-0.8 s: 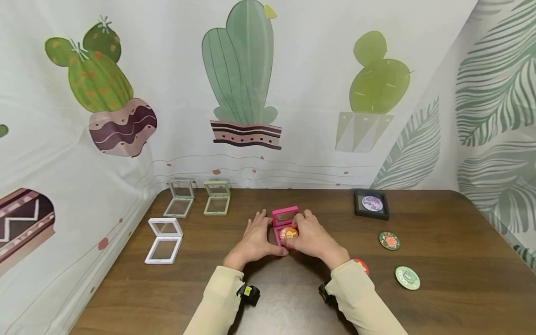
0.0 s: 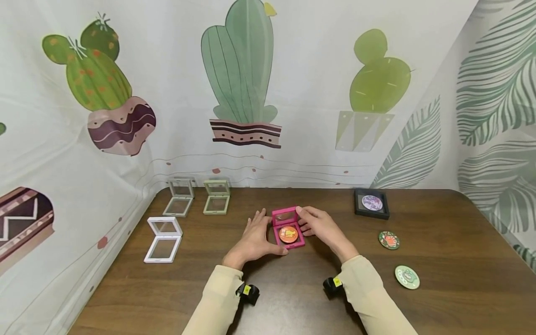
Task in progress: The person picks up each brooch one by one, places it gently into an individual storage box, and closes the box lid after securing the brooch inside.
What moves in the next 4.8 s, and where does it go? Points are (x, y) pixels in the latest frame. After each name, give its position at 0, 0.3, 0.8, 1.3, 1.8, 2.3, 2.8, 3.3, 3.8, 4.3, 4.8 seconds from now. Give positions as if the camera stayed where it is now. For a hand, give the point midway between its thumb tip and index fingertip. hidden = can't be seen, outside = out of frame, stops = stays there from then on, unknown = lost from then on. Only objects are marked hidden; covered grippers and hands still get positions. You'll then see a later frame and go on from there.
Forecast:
right hand: (291, 211) (291, 212) (291, 217) (290, 222) (289, 227) (289, 228) (290, 230) stops

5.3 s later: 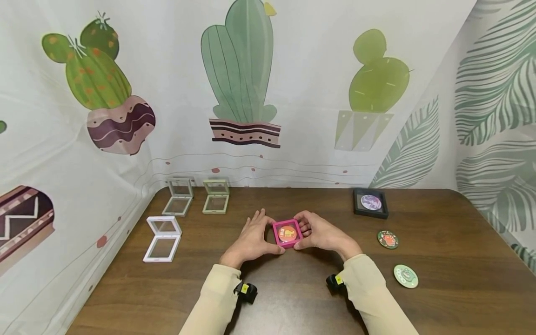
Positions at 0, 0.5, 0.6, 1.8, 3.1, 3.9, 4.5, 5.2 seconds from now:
pink storage box: (287, 233) (287, 233) (287, 233) (299, 225) (315, 213) (320, 208) (321, 205) (321, 202)
orange round brooch: (287, 233) (287, 233) (287, 233) (299, 225) (315, 213) (320, 208) (321, 206) (321, 202)
right hand: (288, 232) (286, 231) (286, 231) (297, 223) (314, 211) (318, 206) (319, 204) (319, 200)

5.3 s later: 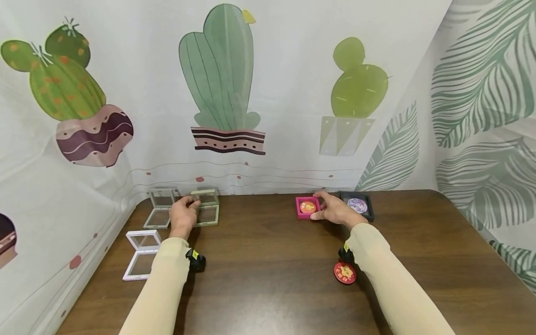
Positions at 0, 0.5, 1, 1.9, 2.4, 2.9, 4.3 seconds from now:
green storage box: (206, 207) (206, 208) (206, 208) (209, 211) (209, 214) (211, 216) (222, 227)
left hand: (192, 199) (190, 200) (192, 201) (193, 204) (195, 207) (196, 209) (207, 219)
right hand: (306, 205) (307, 205) (307, 207) (318, 210) (329, 216) (348, 227) (368, 241)

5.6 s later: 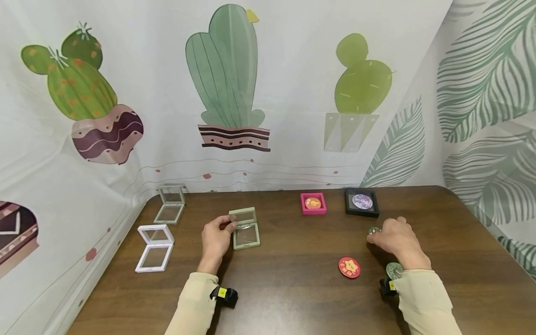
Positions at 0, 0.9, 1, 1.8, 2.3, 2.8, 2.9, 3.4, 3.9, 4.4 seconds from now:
green storage box: (245, 228) (255, 231) stops
dark green brooch with orange center: (377, 234) (376, 234) (376, 234) (376, 233) (376, 233) (362, 230) (359, 229) (344, 227) (332, 228) (321, 229)
left hand: (230, 220) (239, 221) (239, 220) (244, 237) stops
right hand: (372, 238) (372, 237) (372, 237) (371, 237) (371, 237) (357, 234) (354, 233) (341, 229) (328, 231) (316, 231)

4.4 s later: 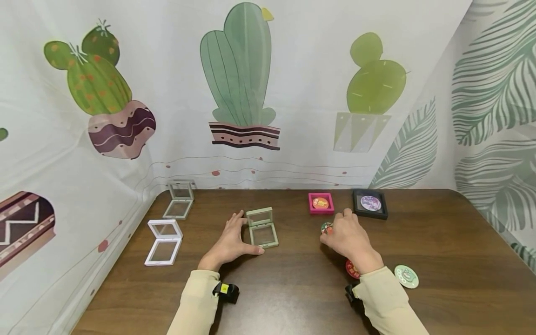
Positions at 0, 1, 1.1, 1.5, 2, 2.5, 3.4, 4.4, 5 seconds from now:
dark green brooch with orange center: (329, 229) (306, 230) (303, 229) (294, 229) (284, 229) (270, 231) (262, 231) stops
right hand: (324, 231) (301, 228) (298, 228) (290, 229) (279, 230) (266, 230) (260, 231) (256, 232) (264, 215)

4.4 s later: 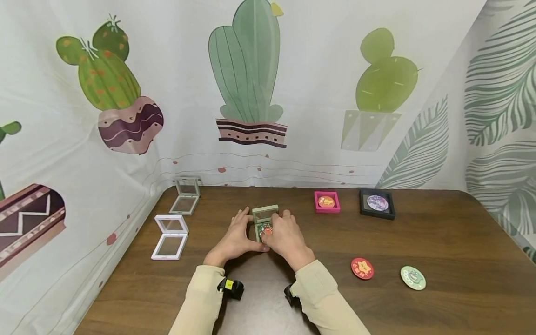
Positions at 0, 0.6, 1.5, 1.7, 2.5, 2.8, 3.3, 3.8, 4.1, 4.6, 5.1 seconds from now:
right hand: (262, 229) (269, 212) (269, 212) (270, 214) (272, 224) (272, 226) (272, 228) stops

